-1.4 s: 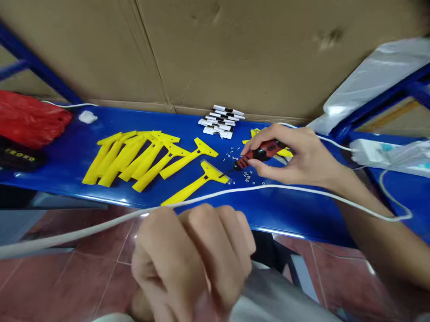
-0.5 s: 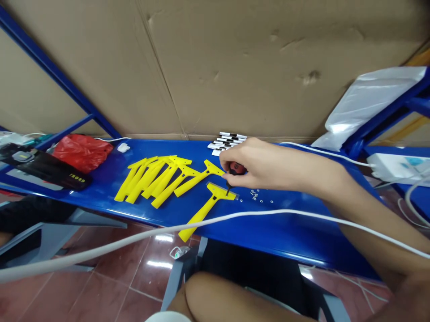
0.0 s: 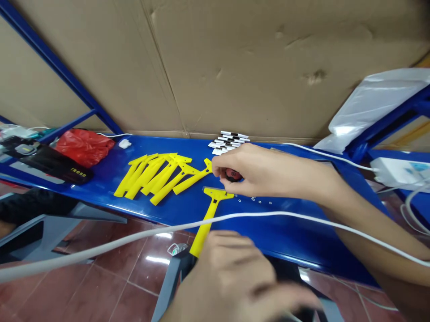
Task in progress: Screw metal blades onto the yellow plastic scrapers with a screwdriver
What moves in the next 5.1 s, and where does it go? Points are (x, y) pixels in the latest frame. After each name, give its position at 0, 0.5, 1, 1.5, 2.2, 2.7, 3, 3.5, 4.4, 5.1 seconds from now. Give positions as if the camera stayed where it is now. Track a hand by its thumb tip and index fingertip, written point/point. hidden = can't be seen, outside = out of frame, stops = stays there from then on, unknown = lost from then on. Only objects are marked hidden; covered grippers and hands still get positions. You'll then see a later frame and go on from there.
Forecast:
red and black screwdriver: (230, 175) (244, 170) (256, 153) (276, 139) (280, 133) (271, 127) (271, 126) (273, 125) (271, 128) (274, 126)
yellow plastic scraper: (209, 216) (212, 206) (221, 199) (230, 194) (234, 177) (228, 178) (230, 178) stops
left hand: (299, 292)/(256, 299) (213, 214)/(210, 205) (234, 201)/(227, 191) (244, 183)/(236, 182) (249, 160)/(246, 172) (239, 160)/(243, 170) (244, 162)/(245, 164) (244, 162)/(248, 167) (244, 162)/(252, 168) (248, 162)/(253, 171)
right hand: (227, 181)/(231, 183) (235, 181)/(237, 177) (242, 159)/(247, 153) (265, 144)/(276, 140) (267, 130)/(280, 132) (265, 130)/(267, 124) (265, 129)/(264, 122) (265, 130)/(267, 125) (262, 132)/(265, 124) (266, 129)/(264, 122)

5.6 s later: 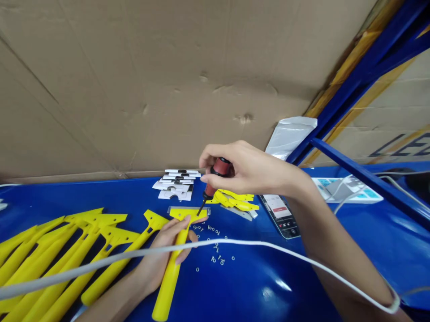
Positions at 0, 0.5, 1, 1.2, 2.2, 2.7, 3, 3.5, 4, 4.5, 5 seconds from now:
red and black screwdriver: (214, 179) (218, 190) (208, 196) (210, 196) (199, 202) (204, 213) (197, 219) (193, 218) (197, 217) (194, 230) (194, 216)
left hand: (196, 216)/(200, 226) (198, 219)/(201, 228) (200, 224)/(199, 233) (202, 226)/(199, 235) (202, 224)/(201, 229) (195, 218)/(195, 219) (195, 218)/(196, 214) (195, 218)/(194, 217) (195, 218)/(195, 219) (194, 218)/(194, 217) (198, 220)/(197, 221)
right hand: (209, 184)/(206, 177) (208, 194)/(204, 179) (202, 202)/(198, 184) (201, 201)/(203, 190) (202, 206)/(196, 195) (223, 215)/(202, 198) (208, 228)/(199, 205) (205, 223)/(194, 206) (205, 221)/(194, 212) (208, 233)/(199, 224) (193, 216)/(187, 203)

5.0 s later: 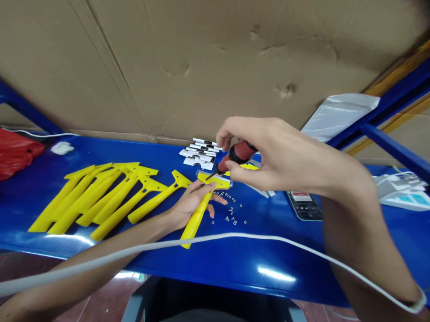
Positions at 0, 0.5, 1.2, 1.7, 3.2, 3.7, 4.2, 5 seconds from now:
red and black screwdriver: (231, 158) (233, 150) (230, 148) (234, 154) (301, 240) (299, 221) stops
left hand: (219, 183)/(218, 184) (224, 187)/(218, 191) (223, 187)/(218, 190) (226, 189)/(222, 190) (224, 188)/(214, 171) (223, 188)/(210, 176) (227, 190)/(214, 180) (220, 186)/(214, 183)
right hand: (225, 165)/(222, 154) (227, 167)/(231, 149) (228, 166)/(226, 149) (230, 166)/(227, 159) (303, 251)/(310, 241) unknown

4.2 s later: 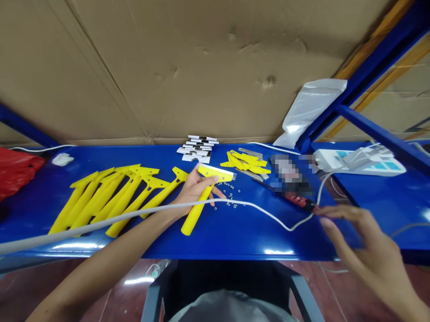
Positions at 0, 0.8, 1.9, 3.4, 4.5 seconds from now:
red and black screwdriver: (296, 199) (296, 199) (296, 199) (282, 189) (258, 153)
left hand: (225, 177)/(212, 171) (218, 175)/(213, 174) (220, 172)/(211, 171) (222, 176)/(224, 172) (222, 178)/(214, 172)

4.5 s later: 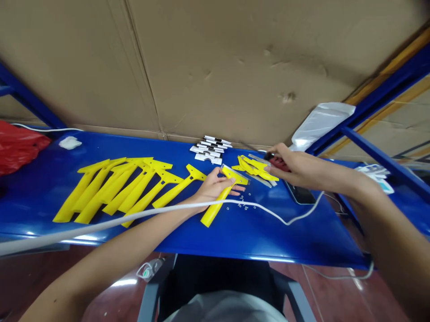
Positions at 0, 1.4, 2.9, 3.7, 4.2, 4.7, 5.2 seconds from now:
red and black screwdriver: (273, 159) (270, 167) (252, 145) (260, 151) (319, 167) (332, 209) (327, 215)
yellow plastic scraper: (221, 196) (220, 198) (219, 194) (219, 194) (219, 190) (224, 184) (223, 188)
left hand: (237, 179)/(229, 172) (234, 177)/(231, 172) (232, 177)/(225, 166) (233, 176)/(230, 174) (233, 168)/(235, 168) (234, 185)/(242, 178) (228, 199)/(235, 182)
right hand: (265, 166)/(261, 154) (265, 174)/(259, 171) (242, 151)/(243, 140) (256, 157)/(256, 151) (322, 176)/(310, 185) (331, 219)/(321, 215) (324, 224)/(321, 226)

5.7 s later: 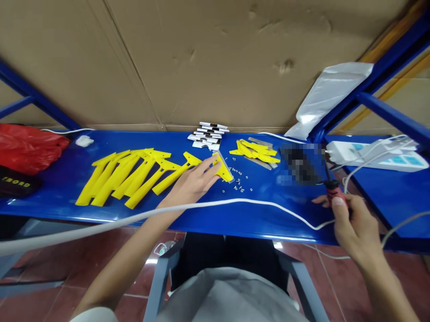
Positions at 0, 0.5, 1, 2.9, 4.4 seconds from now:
red and black screwdriver: (333, 190) (335, 184) (330, 171) (328, 170) (337, 171)
yellow plastic scraper: (215, 171) (206, 179) (207, 185) (159, 147) (238, 127)
left hand: (220, 178)/(222, 165) (214, 160)/(216, 162) (211, 162)/(215, 162) (181, 131)/(182, 135) (256, 101)/(258, 89)
right hand: (330, 199)/(327, 201) (334, 193)/(333, 192) (330, 181)/(327, 183) (328, 181)/(328, 180) (339, 183)/(336, 183)

